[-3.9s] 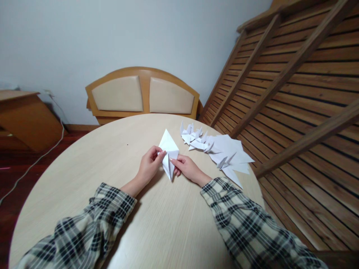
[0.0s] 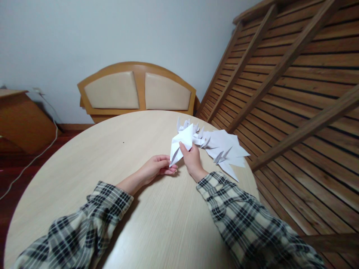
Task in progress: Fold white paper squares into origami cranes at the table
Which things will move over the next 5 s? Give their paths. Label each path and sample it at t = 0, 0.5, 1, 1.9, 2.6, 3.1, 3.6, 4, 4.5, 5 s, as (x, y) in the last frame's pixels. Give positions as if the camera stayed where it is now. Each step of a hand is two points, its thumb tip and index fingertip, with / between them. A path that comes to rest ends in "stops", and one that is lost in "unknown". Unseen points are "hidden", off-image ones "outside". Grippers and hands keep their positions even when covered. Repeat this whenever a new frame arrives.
partly folded white origami paper: (181, 143) (182, 142) (182, 141) (183, 142) (178, 145) (178, 144) (177, 145) (175, 146) stops
left hand: (173, 162)/(175, 162) (173, 162)/(176, 161) (169, 160)/(174, 160) (170, 159)/(175, 155) (175, 159)/(176, 164) (175, 159)/(176, 164) (174, 157)/(177, 164) (171, 152)/(178, 160) (171, 153)/(171, 165) (170, 153)/(169, 165)
right hand: (180, 142)/(180, 144) (181, 142)/(182, 145) (179, 142)/(179, 144) (183, 140)/(185, 145) (177, 142)/(180, 147) (178, 142)/(180, 147) (182, 140)/(180, 149) (178, 142)/(177, 151) (176, 143)/(173, 152) (175, 143)/(173, 152)

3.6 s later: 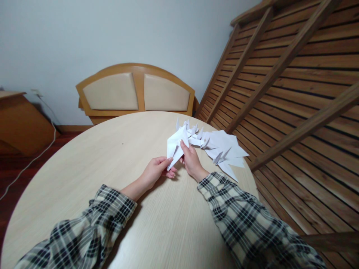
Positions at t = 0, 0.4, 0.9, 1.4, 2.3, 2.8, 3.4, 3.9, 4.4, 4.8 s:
partly folded white origami paper: (177, 146) (174, 147) (173, 148) (172, 148) (173, 152) (171, 151) (175, 146) stops
left hand: (174, 159)/(177, 165) (171, 153)/(177, 161) (171, 154)/(171, 166) (170, 154)/(169, 167) (166, 151)/(165, 161) (164, 150)/(162, 161) (175, 160)/(169, 168) (175, 159)/(169, 169) (173, 156)/(169, 167) (173, 156)/(168, 167)
right hand: (181, 141)/(180, 150) (177, 143)/(176, 153) (175, 144)/(173, 153) (175, 144)/(172, 154) (170, 149)/(169, 151) (168, 151)/(166, 152) (173, 146)/(172, 147) (175, 144)/(174, 146) (173, 145)/(171, 146) (171, 147)/(170, 147)

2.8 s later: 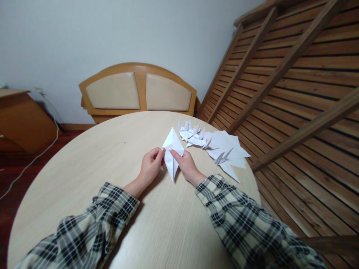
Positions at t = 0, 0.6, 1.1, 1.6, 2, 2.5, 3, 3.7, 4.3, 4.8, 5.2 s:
left hand: (165, 150)/(164, 161) (176, 159)/(170, 167) (176, 159)/(170, 168) (175, 156)/(170, 166) (174, 156)/(170, 166) (174, 156)/(169, 167) (173, 154)/(168, 166) (170, 153)/(167, 163) (166, 150)/(165, 160) (166, 149)/(165, 159) (177, 160)/(170, 168)
right hand: (170, 150)/(167, 151) (175, 146)/(174, 147) (176, 144)/(175, 146) (174, 145)/(173, 146) (172, 146)/(171, 146) (173, 146)/(172, 146) (171, 147)/(170, 148) (171, 148)/(170, 147) (170, 148)/(169, 149) (169, 149)/(168, 149) (175, 144)/(175, 144)

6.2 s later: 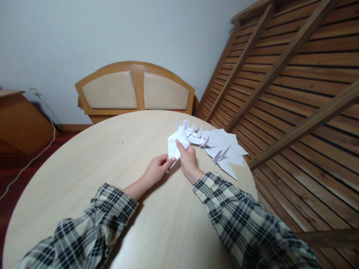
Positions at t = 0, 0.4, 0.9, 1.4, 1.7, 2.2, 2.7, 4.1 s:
partly folded white origami paper: (177, 144) (179, 143) (180, 142) (181, 141) (178, 142) (178, 142) (180, 140) (169, 149)
left hand: (176, 159)/(171, 168) (175, 159)/(172, 171) (175, 158)/(172, 169) (178, 163)/(174, 172) (178, 163)/(177, 171) (175, 158)/(176, 169) (176, 159)/(177, 171) (162, 149)/(160, 158)
right hand: (177, 141)/(176, 139) (179, 139)/(179, 138) (180, 138)/(180, 137) (182, 137)/(180, 138) (179, 137)/(178, 137) (178, 139)/(176, 138) (181, 138)/(179, 138) (167, 148)/(166, 150)

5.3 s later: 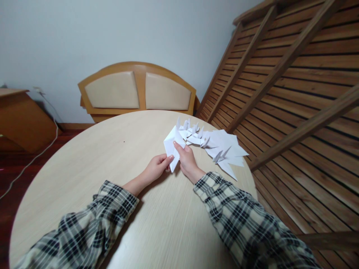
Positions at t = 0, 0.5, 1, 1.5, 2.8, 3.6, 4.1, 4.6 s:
partly folded white origami paper: (173, 146) (175, 146) (178, 142) (177, 142) (173, 138) (168, 147) (167, 149) (168, 152)
left hand: (174, 157)/(171, 166) (177, 160)/(172, 170) (178, 164)/(173, 172) (178, 164)/(176, 170) (176, 161)/(173, 166) (171, 154)/(172, 154) stops
right hand: (174, 143)/(173, 142) (176, 141)/(174, 140) (180, 139)/(179, 138) (178, 139)/(177, 139) (177, 142)/(179, 153) (174, 145)/(177, 156) (173, 146)/(177, 155) (172, 151)/(172, 144)

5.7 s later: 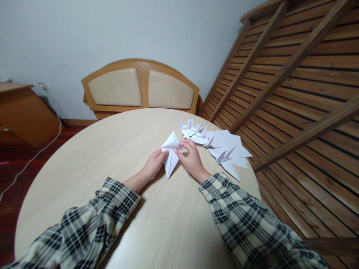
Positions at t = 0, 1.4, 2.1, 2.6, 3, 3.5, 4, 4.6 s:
left hand: (170, 152)/(172, 154) (166, 153)/(167, 153) (174, 153)/(175, 150) (176, 155)/(174, 153) stops
right hand: (177, 150)/(177, 147) (175, 157)/(165, 150) (179, 151)/(173, 143) (177, 144)/(181, 154) (176, 145)/(180, 154) (177, 144)/(176, 150) stops

